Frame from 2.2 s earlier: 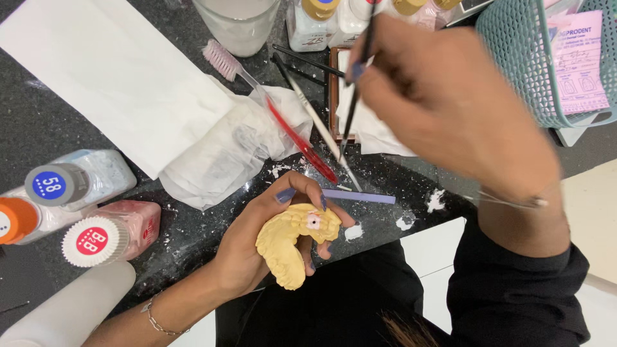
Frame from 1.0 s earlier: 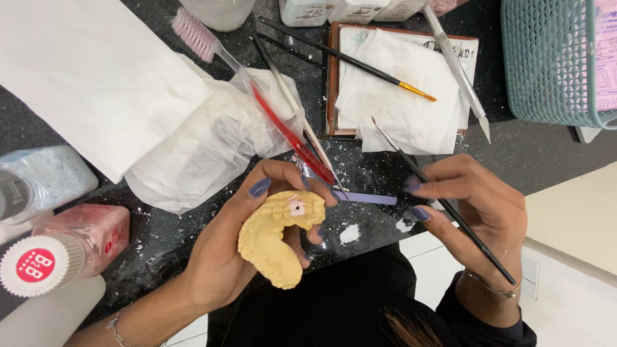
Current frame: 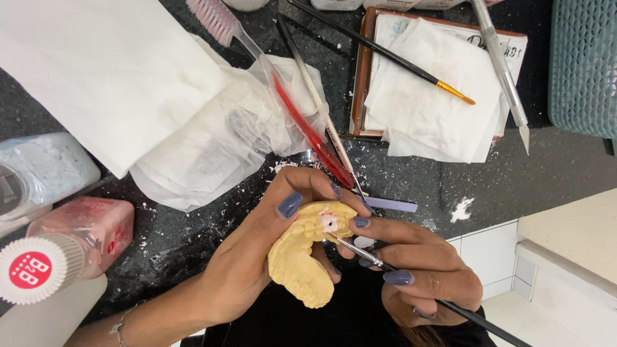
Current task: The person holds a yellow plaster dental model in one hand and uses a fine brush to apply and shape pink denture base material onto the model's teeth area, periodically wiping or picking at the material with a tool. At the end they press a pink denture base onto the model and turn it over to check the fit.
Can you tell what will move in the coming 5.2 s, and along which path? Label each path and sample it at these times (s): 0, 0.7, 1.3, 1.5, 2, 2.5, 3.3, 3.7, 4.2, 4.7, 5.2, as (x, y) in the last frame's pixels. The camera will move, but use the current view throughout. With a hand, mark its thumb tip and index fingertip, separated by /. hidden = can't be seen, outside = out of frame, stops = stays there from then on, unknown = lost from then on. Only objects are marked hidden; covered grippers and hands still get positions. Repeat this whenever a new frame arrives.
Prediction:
yellow plaster dental model: (302, 248) (303, 249) (308, 247) (308, 245) (307, 248) (308, 250) (306, 253) (304, 257) stops
fine black brush with silver ferrule: (431, 294) (432, 296) (412, 302) (412, 301) (413, 300) (413, 301) (407, 304) (403, 301) stops
left hand: (284, 195)/(329, 193) (286, 195)/(332, 197) (288, 202)/(331, 197) (287, 204)/(332, 197) (289, 205)/(332, 201) stops
right hand: (425, 302)/(412, 274) (423, 300)/(411, 278) (401, 298)/(407, 282) (402, 297)/(411, 281) (415, 311)/(410, 282) (426, 318)/(413, 284) (407, 309)/(411, 291) (402, 309)/(410, 293) (400, 310)/(411, 293) (405, 313)/(409, 294) (411, 311)/(415, 295)

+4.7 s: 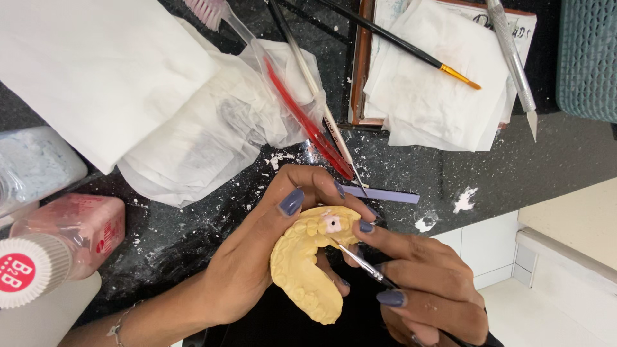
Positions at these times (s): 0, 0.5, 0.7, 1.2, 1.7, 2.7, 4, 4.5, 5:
yellow plaster dental model: (304, 254) (304, 254) (304, 255) (303, 255) (305, 254) (306, 259) (299, 267) (301, 267) (288, 262)
fine black brush with silver ferrule: (401, 294) (403, 292) (406, 293) (407, 295) (409, 300) (403, 308) (408, 303) (405, 302) (437, 268)
left hand: (290, 194)/(332, 194) (288, 196)/(332, 197) (290, 197)/(331, 198) (290, 197)/(331, 199) (290, 202)/(331, 198) (292, 208)/(333, 203) (294, 197)/(334, 201) (295, 197)/(335, 200) (282, 185)/(324, 186)
right hand: (408, 306)/(412, 287) (414, 304)/(418, 287) (408, 299)/(417, 289) (411, 303)/(416, 292) (401, 296)/(421, 294) (375, 295)/(414, 302) (414, 306)/(418, 301) (416, 312)/(411, 299) (425, 291)/(402, 260)

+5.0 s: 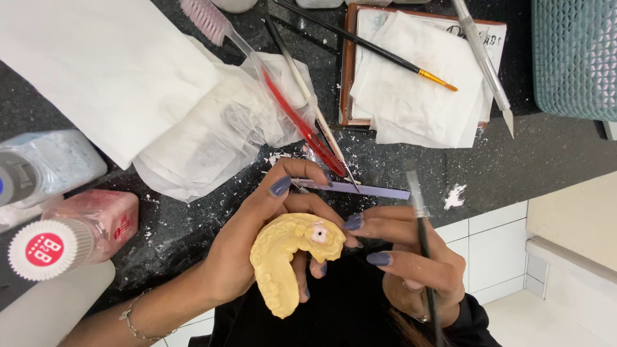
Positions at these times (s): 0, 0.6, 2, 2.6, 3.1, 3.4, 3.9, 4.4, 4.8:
yellow plaster dental model: (285, 253) (282, 254) (289, 213) (305, 200) (303, 223) (304, 228) (305, 231) stops
fine black brush with silver ferrule: (425, 255) (360, 223) (447, 205) (456, 223) (475, 241) (476, 243) (474, 253) (475, 258) (472, 262)
left hand: (279, 180)/(320, 183) (273, 167)/(334, 144) (277, 170)/(331, 205) (277, 174)/(332, 178) (287, 166)/(332, 207) (289, 169)/(329, 209) (289, 172)/(328, 215) (290, 176)/(326, 218) (290, 180)/(326, 219)
right hand: (413, 276)/(393, 251) (332, 281)/(356, 265) (451, 246)/(412, 182) (418, 222)/(404, 202) (431, 243)/(394, 235) (440, 251)/(400, 243) (430, 258)/(390, 259) (424, 259)/(387, 260) (421, 265)/(388, 264)

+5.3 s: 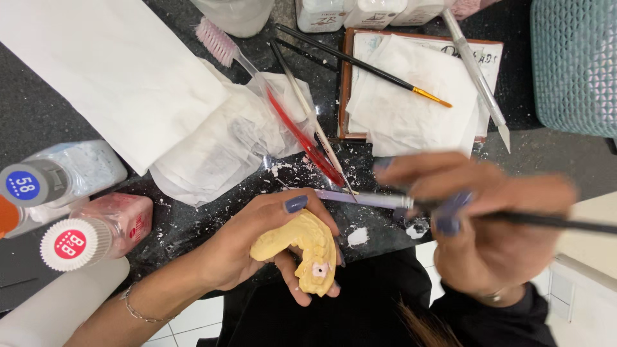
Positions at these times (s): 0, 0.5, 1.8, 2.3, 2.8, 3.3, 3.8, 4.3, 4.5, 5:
yellow plaster dental model: (303, 244) (306, 248) (304, 235) (304, 237) (303, 237) (303, 240) (304, 241) (307, 257) stops
fine black brush with silver ferrule: (492, 214) hidden (474, 283) (460, 300) (457, 301) (452, 305) (452, 305) (454, 309) (449, 315) (448, 313)
left hand: (293, 195)/(331, 231) (297, 202)/(339, 236) (293, 188)/(335, 223) (295, 192)/(336, 226) (296, 191)/(335, 225) (296, 194)/(335, 228) (296, 194)/(333, 231) (302, 199)/(339, 247) stops
right hand: (440, 214)/(436, 193) outside/(404, 11) (433, 288)/(390, 280) (401, 295)/(375, 280) (397, 299)/(371, 279) (397, 305)/(371, 284) (394, 304)/(371, 283) (419, 303)/(385, 299) (415, 305)/(382, 305) (404, 306)/(378, 305)

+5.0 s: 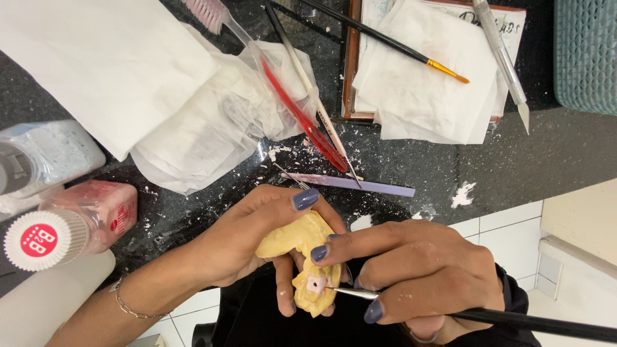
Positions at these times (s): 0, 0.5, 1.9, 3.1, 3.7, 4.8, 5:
yellow plaster dental model: (306, 251) (306, 249) (315, 217) (308, 223) (280, 240) (306, 224) (308, 228)
fine black brush with silver ferrule: (469, 313) (471, 309) (481, 256) (480, 255) (393, 291) (476, 244) (471, 250)
left hand: (301, 189)/(340, 237) (300, 189)/(338, 238) (280, 181)/(334, 195) (272, 192)/(319, 199) (252, 265)/(280, 210) (276, 184)/(315, 200) (280, 183)/(318, 204)
right hand: (421, 306)/(388, 302) (419, 304)/(387, 301) (462, 260)/(422, 248) (463, 255)/(434, 241) (389, 283)/(384, 280) (453, 253)/(412, 249) (444, 258)/(406, 252)

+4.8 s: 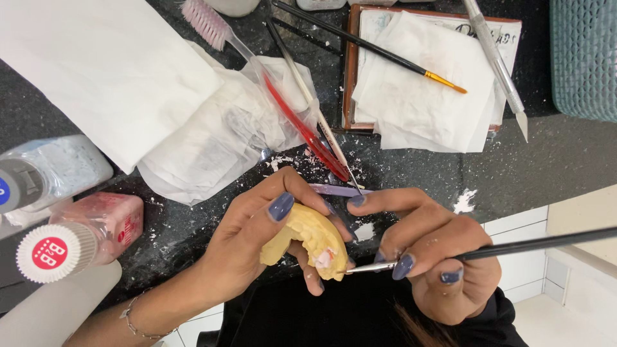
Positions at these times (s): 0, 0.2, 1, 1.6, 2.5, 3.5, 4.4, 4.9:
yellow plaster dental model: (308, 234) (310, 238) (311, 241) (311, 242) (304, 263) (306, 266) (322, 190) (320, 195)
fine black brush with silver ferrule: (477, 254) (473, 260) (471, 265) (472, 266) (467, 301) (468, 303) (452, 266) (435, 270)
left hand: (279, 196)/(317, 209) (282, 194)/(320, 214) (290, 199)/(323, 216) (290, 200)/(323, 216) (308, 203)/(330, 248) (315, 206)/(337, 251) (289, 184)/(324, 147) (298, 200)/(323, 155)
right hand: (454, 263)/(415, 258) (446, 268)/(409, 262) (440, 268)/(405, 262) (438, 271)/(403, 264) (414, 298)/(399, 295) (415, 296)/(400, 296) (415, 242)/(420, 224) (393, 243)/(398, 225)

